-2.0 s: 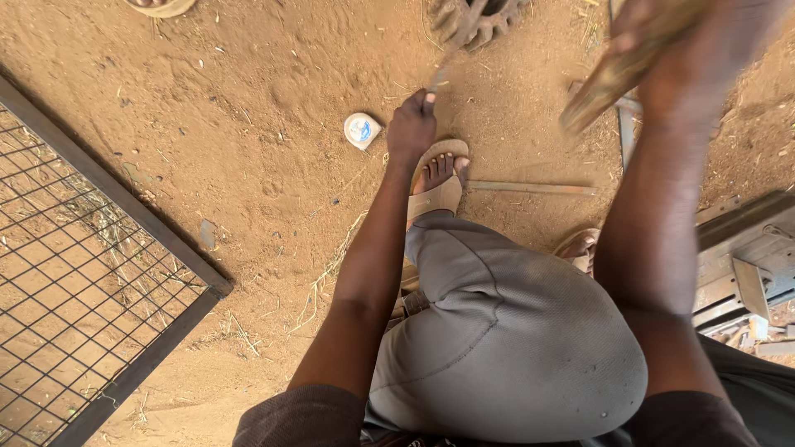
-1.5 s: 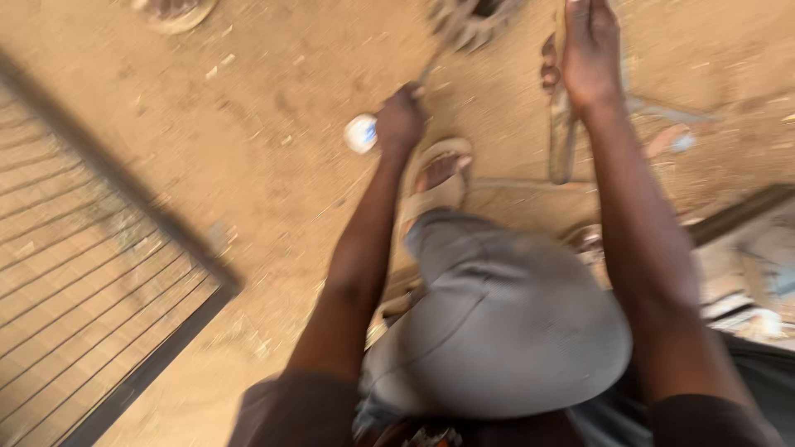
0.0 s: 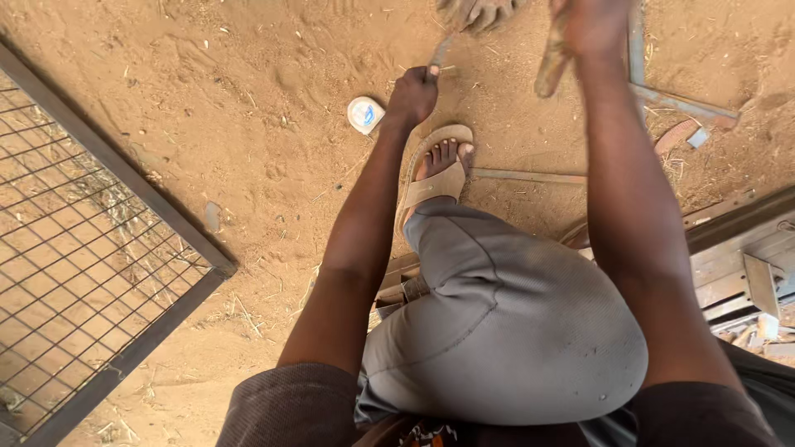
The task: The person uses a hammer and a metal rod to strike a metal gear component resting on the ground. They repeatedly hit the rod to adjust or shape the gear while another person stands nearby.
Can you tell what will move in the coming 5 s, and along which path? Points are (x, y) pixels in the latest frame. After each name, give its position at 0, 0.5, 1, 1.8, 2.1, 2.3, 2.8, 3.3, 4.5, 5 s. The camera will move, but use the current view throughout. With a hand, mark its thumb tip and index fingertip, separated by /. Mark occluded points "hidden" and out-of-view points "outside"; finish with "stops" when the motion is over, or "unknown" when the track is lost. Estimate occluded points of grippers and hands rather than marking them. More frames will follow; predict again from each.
wooden-handled hammer: (566, 19) (603, 30) (599, 41) (540, 131) (540, 134) (543, 131) (579, 46) (596, 51) (611, 43) (615, 56)
rusty flat metal bar: (447, 37) (439, 35) (441, 37) (459, 72) (486, 46) (475, 42) (481, 33) (479, 35) (466, 44) (454, 40)
left hand: (434, 63)/(429, 79) (424, 73)/(417, 93) (414, 83)/(403, 77) (454, 63)/(465, 83) (479, 33)/(494, 54) (468, 64)/(468, 76) (465, 83)/(463, 71) (464, 65)/(463, 89) (451, 74)/(447, 99) (444, 87)/(448, 89)
right hand: outside outside outside (537, 111)/(529, 133) (541, 118)/(531, 139) (544, 120)/(532, 139) (585, 9)/(561, 21) outside/(597, 17) outside (665, 2)/(623, 29)

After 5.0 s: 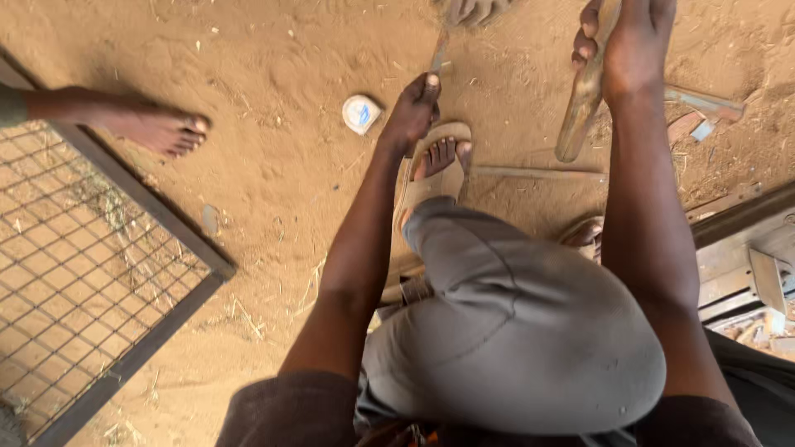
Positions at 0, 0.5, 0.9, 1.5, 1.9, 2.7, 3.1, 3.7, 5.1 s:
wooden-handled hammer: (600, 43) (571, 56) (573, 34) (583, 42) (563, 46) (520, 118) (521, 121) (587, 43) (547, 33)
rusty flat metal bar: (442, 40) (453, 41) (449, 45) (449, 66) (438, 71) (450, 56) (437, 38) (455, 29) (456, 33)
left hand: (435, 86)/(440, 88) (442, 77)/(436, 104) (438, 78)/(435, 84) (449, 84)/(453, 91) (447, 88)/(446, 88) (444, 68)/(456, 79) (430, 69)/(423, 62) (446, 61)/(440, 78) (436, 73)/(431, 89)
right hand: outside/(605, 16) outside/(558, 24) outside/(570, 8) outside outside/(545, 3) (513, 108)/(512, 116) (513, 112)/(511, 124) (597, 39)/(576, 21) outside

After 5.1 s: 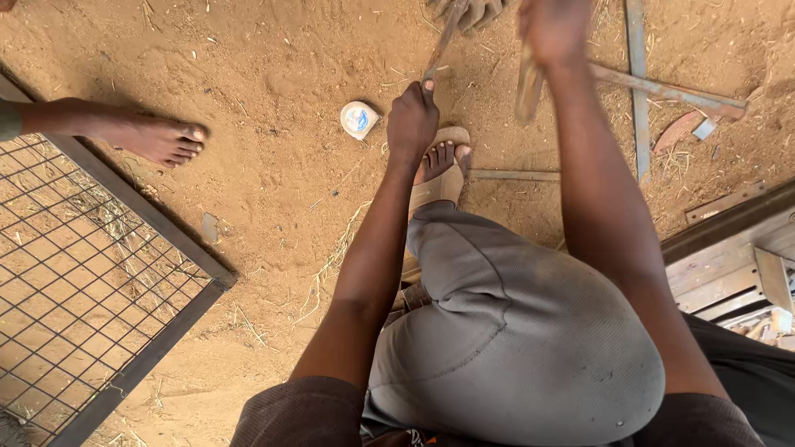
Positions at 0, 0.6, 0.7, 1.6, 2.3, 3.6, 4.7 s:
wooden-handled hammer: (534, 37) (524, 121) (525, 119) (533, 60) (560, 41) (557, 20) (540, 127)
rusty flat metal bar: (445, 40) (459, 59) (464, 56) (464, 28) (468, 30) (448, 33) (467, 40)
left hand: (427, 80)/(423, 96) (448, 43)/(480, 52) (456, 34)/(485, 45) (455, 54)/(457, 66) (459, 57)/(458, 63) (439, 72)/(438, 81) (463, 27)/(480, 44)
right hand: outside (517, 111)/(515, 128) (518, 114)/(517, 131) (521, 0)/(517, 11) outside/(555, 6) outside (535, 130)/(530, 148)

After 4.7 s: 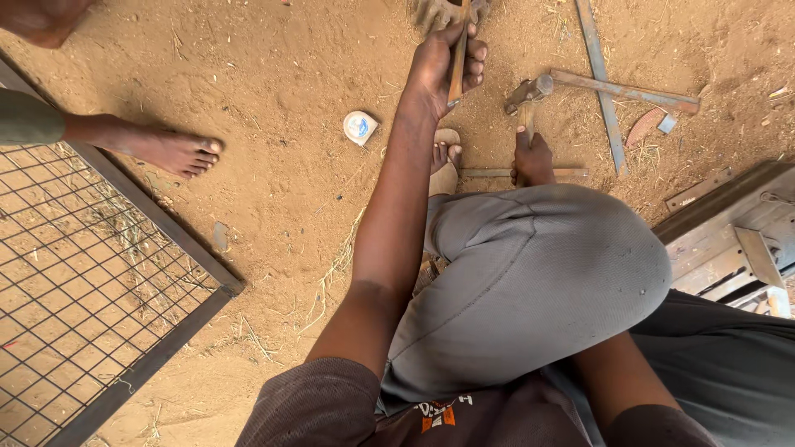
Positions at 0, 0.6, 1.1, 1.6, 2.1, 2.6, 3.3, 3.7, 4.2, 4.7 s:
wooden-handled hammer: (528, 124) (528, 126) (523, 127) (493, 40) (497, 40) (520, 21) (519, 32) (528, 34) (514, 45) (504, 47)
rusty flat metal bar: (463, 31) (469, 40) (450, 43) (444, 43) (450, 39) (455, 42) (456, 46) (452, 56) (453, 57) (445, 56)
left hand: (459, 20)/(474, 34) (459, 48)/(472, 69) (438, 56)/(445, 89) (435, 57)/(444, 89) (439, 54)/(447, 88) (438, 86)/(443, 117) (440, 85)/(439, 121) (439, 86)/(440, 120) (442, 79)/(448, 113) (435, 74)/(440, 109)
right hand: (524, 126)/(519, 144) (524, 132)/(519, 148) (516, 129)/(516, 148) (495, 24)/outside (491, 29)/(498, 13) outside (519, 9)/outside (536, 5)/(528, 13) (524, 8)/(512, 25) (508, 0)/(496, 18)

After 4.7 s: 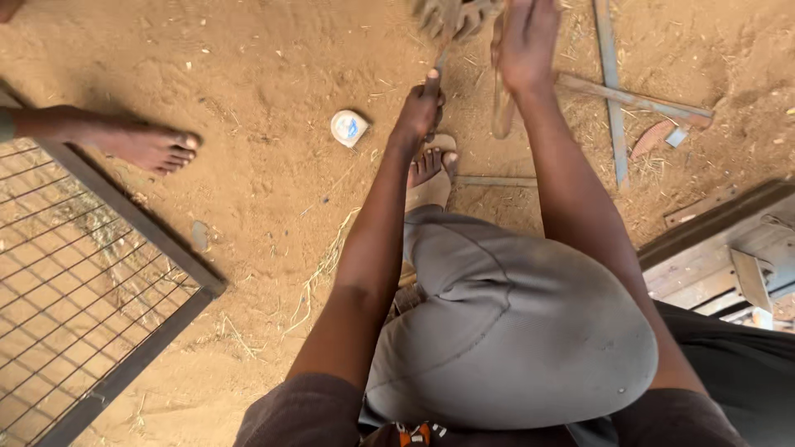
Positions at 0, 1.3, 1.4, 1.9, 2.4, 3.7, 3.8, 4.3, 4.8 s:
wooden-handled hammer: (509, 37) (516, 125) (517, 125) (518, 125) (511, 105) (517, 27) (511, 42) (516, 46) (530, 42)
rusty flat metal bar: (443, 43) (466, 25) (470, 25) (465, 23) (437, 38) (441, 40) stops
left hand: (433, 64)/(438, 101) outside/(482, 25) outside/(484, 26) outside/(487, 19) (432, 93)/(429, 99) (425, 93)/(422, 99) (428, 93)/(424, 100) (433, 85)/(425, 86) (436, 74)/(430, 79)
right hand: outside/(501, 2) (506, 131)/(509, 146) (507, 129)/(510, 145) (509, 130)/(508, 145) (509, 102)/(502, 115) outside/(509, 3) outside/(504, 5) outside/(510, 9) outside/(511, 6)

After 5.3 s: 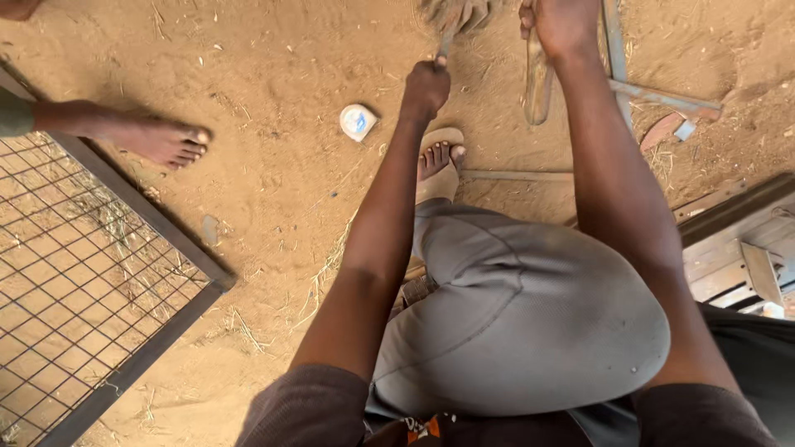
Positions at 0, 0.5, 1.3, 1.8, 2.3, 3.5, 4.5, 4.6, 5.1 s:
wooden-handled hammer: (539, 31) (526, 38) (508, 130) (506, 129) (506, 131) (503, 133) (503, 139) (502, 143) (514, 69)
rusty flat metal bar: (451, 27) (453, 17) (449, 37) (461, 16) (453, 17) (455, 29) outside (433, 4) (440, 15)
left hand: (444, 49)/(443, 71) (449, 36)/(455, 54) (442, 18)/(459, 39) outside/(471, 10) outside/(464, 12) (448, 14)/(466, 32) (421, 72)/(418, 86) (418, 83)/(415, 98) (419, 96)/(419, 111)
right hand: outside outside/(517, 1) (499, 129)/(500, 142) (498, 131)/(497, 145) (497, 135)/(493, 148) (494, 136)/(491, 151) (492, 142)/(495, 153) (490, 136)/(494, 147) (507, 69)/(498, 77)

